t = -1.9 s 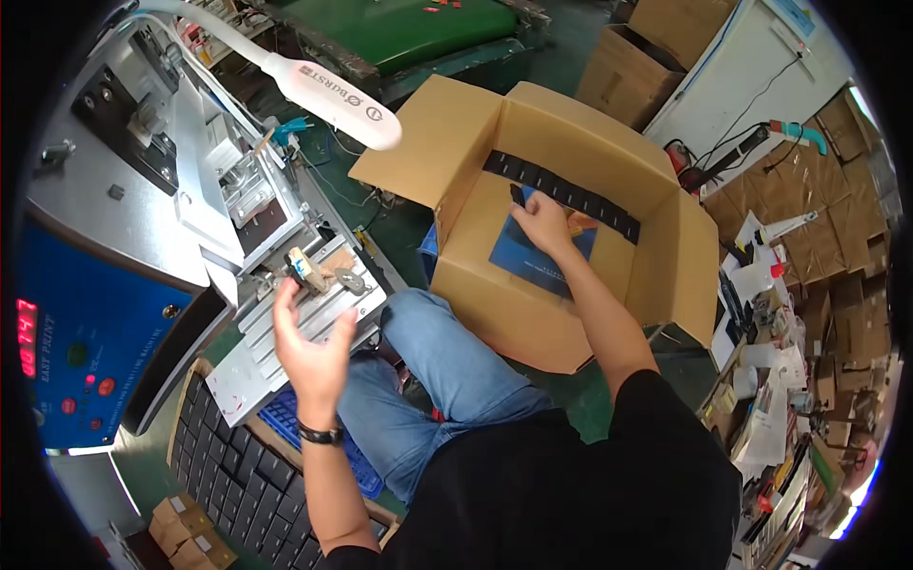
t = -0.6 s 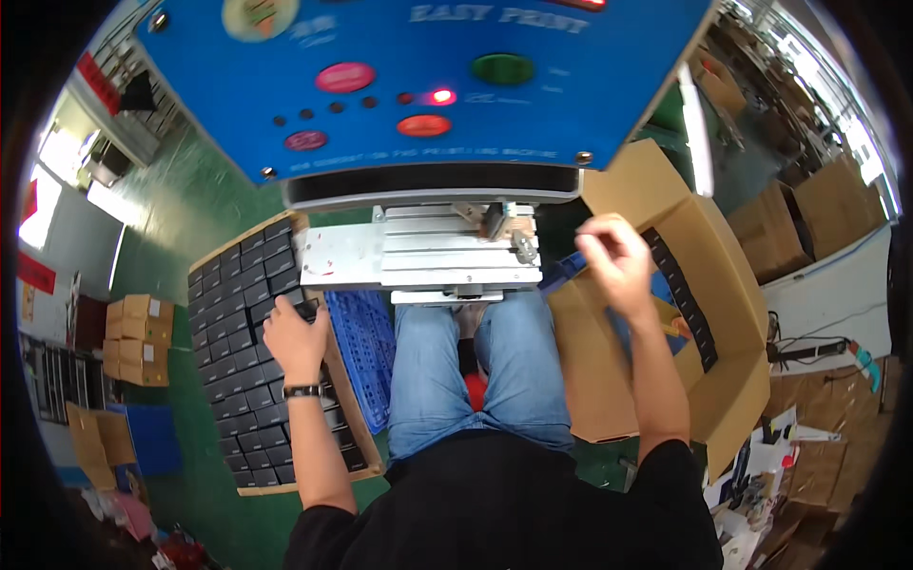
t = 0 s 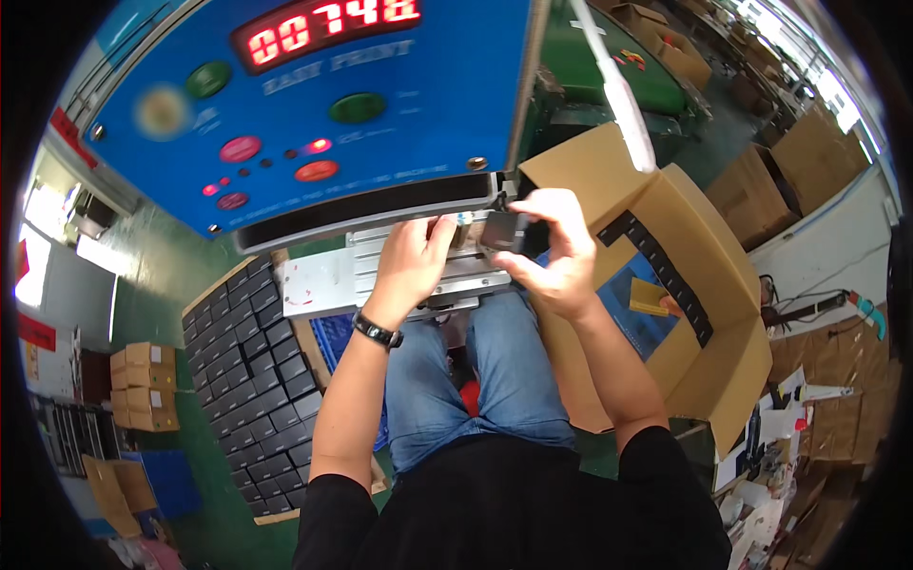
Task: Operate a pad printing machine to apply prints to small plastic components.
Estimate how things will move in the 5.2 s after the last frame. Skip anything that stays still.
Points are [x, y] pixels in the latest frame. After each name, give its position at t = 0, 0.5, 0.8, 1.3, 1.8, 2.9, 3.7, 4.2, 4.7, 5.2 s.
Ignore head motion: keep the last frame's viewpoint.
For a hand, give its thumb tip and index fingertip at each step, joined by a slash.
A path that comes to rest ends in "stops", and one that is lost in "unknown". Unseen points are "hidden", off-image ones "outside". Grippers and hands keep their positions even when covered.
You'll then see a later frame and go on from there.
small black plastic case: [501, 231] [626, 257] [621, 238] [621, 248] stops
small black plastic case: [351, 288] [450, 227] [450, 227] [450, 227] [450, 227] [635, 251] [633, 256] stops
small black plastic case: hidden hidden hidden [270, 336] [246, 340] [444, 232] [444, 232] [469, 218] [664, 295] [636, 270]
small black plastic case: hidden hidden hidden hidden hidden hidden [276, 311] [335, 280] [431, 220] [453, 223]
left hand: [448, 225]/[433, 231] [436, 269]/[415, 282] [335, 333]/[324, 345] [282, 332]/[261, 346] [261, 333]/[244, 340] [390, 292]/[374, 309] [285, 320]/[265, 320] [355, 272]/[344, 282] [443, 215]/[440, 231] [466, 263]/[434, 258]
right hand: [504, 253]/[520, 211] [620, 260]/[633, 268] [620, 239]/[640, 251] [627, 243]/[634, 249] [488, 244]/[487, 214] [628, 258]/[645, 269] [593, 243]/[600, 242] [442, 242]/[441, 206] [650, 294]/[661, 296] [632, 271]/[646, 285]

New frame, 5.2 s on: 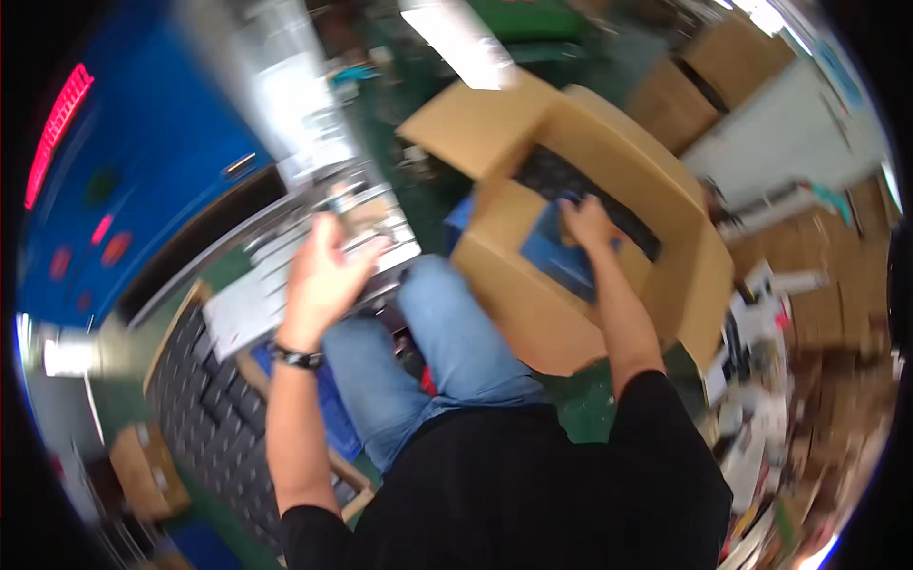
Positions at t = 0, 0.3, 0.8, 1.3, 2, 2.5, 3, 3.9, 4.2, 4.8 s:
small black plastic case: [353, 206] [366, 204] [366, 204] [366, 192] [609, 225] [595, 215] stops
small black plastic case: hidden hidden [218, 363] [209, 333] [323, 204] [381, 197] [381, 197] [397, 194] [575, 216] [604, 223]
small black plastic case: hidden hidden hidden hidden hidden hidden [211, 328] [324, 226] [333, 221] [353, 209]
left hand: [372, 244]/[340, 249] [279, 327]/[268, 342] [222, 364]/[205, 370] [219, 324]/[206, 322] [337, 197]/[344, 210] [254, 328]/[249, 341] [223, 323]/[201, 338] [336, 221]/[317, 238] [359, 199]/[340, 228] [269, 317]/[260, 332]
right hand: [565, 204]/[584, 214] [540, 201]/[558, 209] [543, 194]/[554, 201] [348, 229]/[341, 193] [605, 232]/[615, 235] [544, 209]/[562, 215] [569, 201]/[581, 209] [381, 229]/[375, 178] [556, 230]/[565, 198] [596, 227]/[611, 229]

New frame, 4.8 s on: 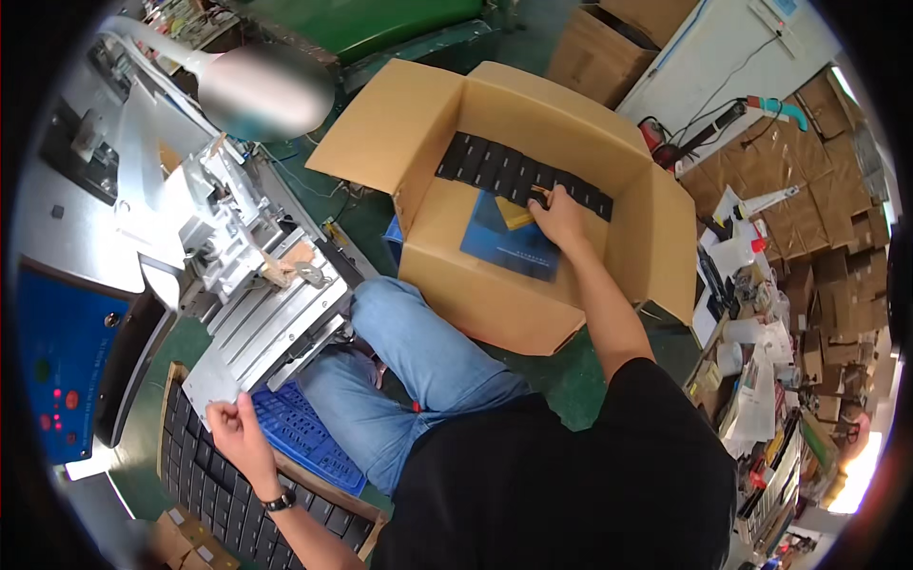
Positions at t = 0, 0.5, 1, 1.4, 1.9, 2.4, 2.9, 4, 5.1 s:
small black plastic case: [271, 271] [271, 271] [271, 271] [271, 271] [361, 231] [564, 202] [555, 209] stops
small black plastic case: hidden hidden [226, 432] [211, 459] [259, 291] [265, 276] [265, 276] [269, 286] [575, 209]
small black plastic case: hidden hidden hidden hidden hidden hidden [218, 474] [206, 458] [270, 275]
left hand: [241, 395]/[238, 411] [216, 469]/[221, 475] [239, 426]/[226, 444] [219, 439]/[207, 454] [270, 270]/[278, 293] [255, 344]/[254, 358] [216, 468]/[216, 473] [217, 444]/[206, 454] [266, 350]/[259, 367]
right hand: [533, 203]/[551, 201] [536, 194]/[552, 195] [475, 189]/[488, 193] [292, 272]/[282, 240] [374, 255]/[365, 210] [564, 206]/[583, 209] [543, 213]/[556, 207] [284, 284]/[270, 251] [572, 211]/[590, 212]

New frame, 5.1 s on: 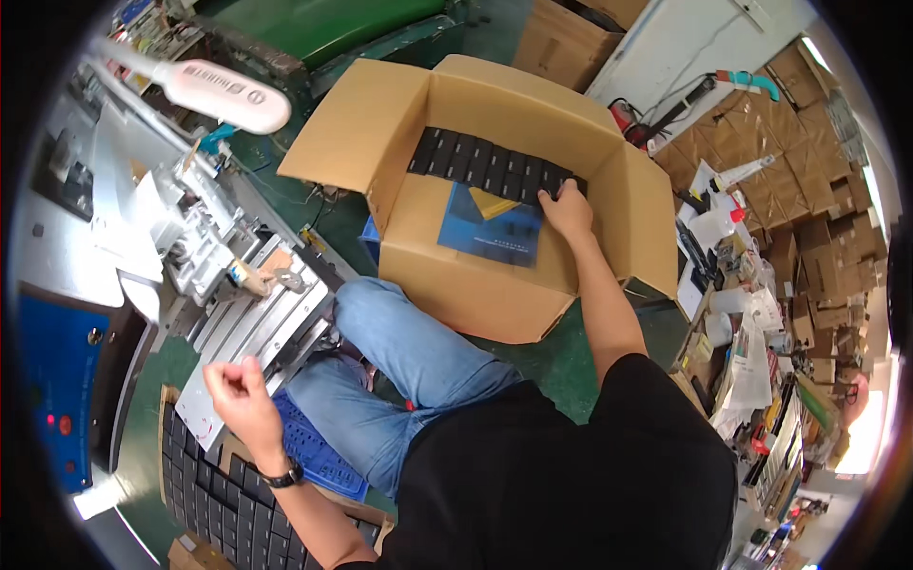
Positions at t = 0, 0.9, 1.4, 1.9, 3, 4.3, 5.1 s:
small black plastic case: [242, 275] [242, 275] [251, 271] [333, 222] [368, 195] [362, 195] [567, 204]
small black plastic case: hidden [212, 451] [196, 470] [230, 286] [242, 283] stops
left hand: [250, 359]/[244, 377] [230, 439]/[214, 448] [203, 454]/[188, 455] [245, 289]/[242, 297] [214, 412]/[217, 430] [251, 467]/[243, 478] [258, 460]/[240, 467]
right hand: [547, 197]/[565, 197] [422, 198]/[431, 196] [254, 300]/[239, 271] [326, 249]/[342, 203] [358, 214]/[384, 179] [358, 213]/[384, 181] [559, 206]/[571, 209]

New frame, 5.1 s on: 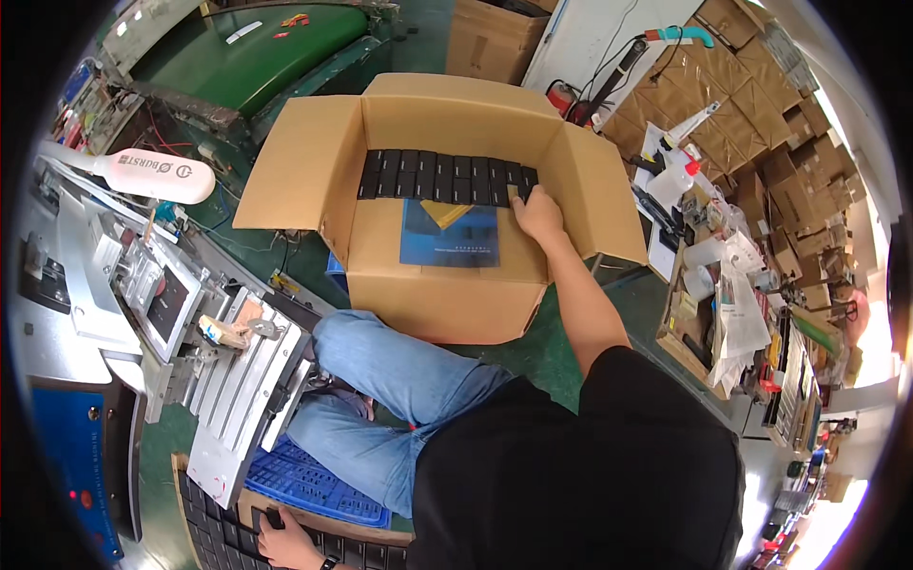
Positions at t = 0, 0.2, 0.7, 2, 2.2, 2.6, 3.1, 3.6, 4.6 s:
small black plastic case: [519, 194] [517, 194] hidden [501, 208] stops
small black plastic case: [217, 336] [217, 336] [217, 336] [242, 313] [283, 286] [291, 286] [300, 278] [293, 281] [338, 267]
small black plastic case: [272, 519] [272, 519] [220, 533] [203, 363] [195, 351] [204, 353] stops
left hand: [276, 507]/[261, 518] [276, 506]/[261, 518] [231, 521]/[214, 524] [220, 347]/[229, 360] [213, 331]/[222, 348] [259, 352]/[246, 370] [263, 356]/[221, 344] [264, 358]/[227, 347] [268, 357]/[234, 351]
right hand: [512, 197]/[524, 198] [517, 196]/[531, 194] [510, 191]/[515, 185] [250, 348]/[220, 307] [282, 312]/[268, 263] [288, 311]/[277, 261] [294, 306]/[290, 255] [290, 311]/[285, 259] [336, 291]/[343, 251]

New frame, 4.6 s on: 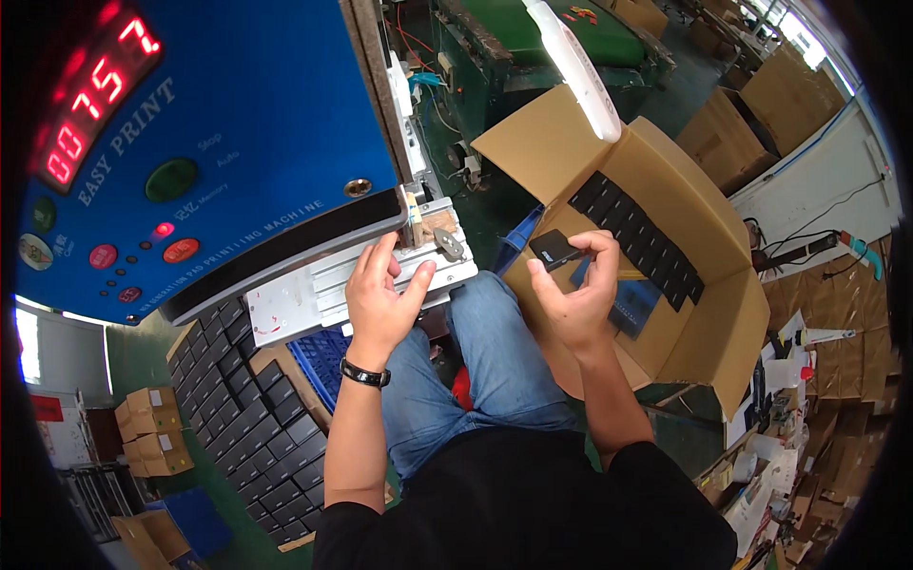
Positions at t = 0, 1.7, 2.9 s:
small black plastic case: [555, 249] hidden [685, 306]

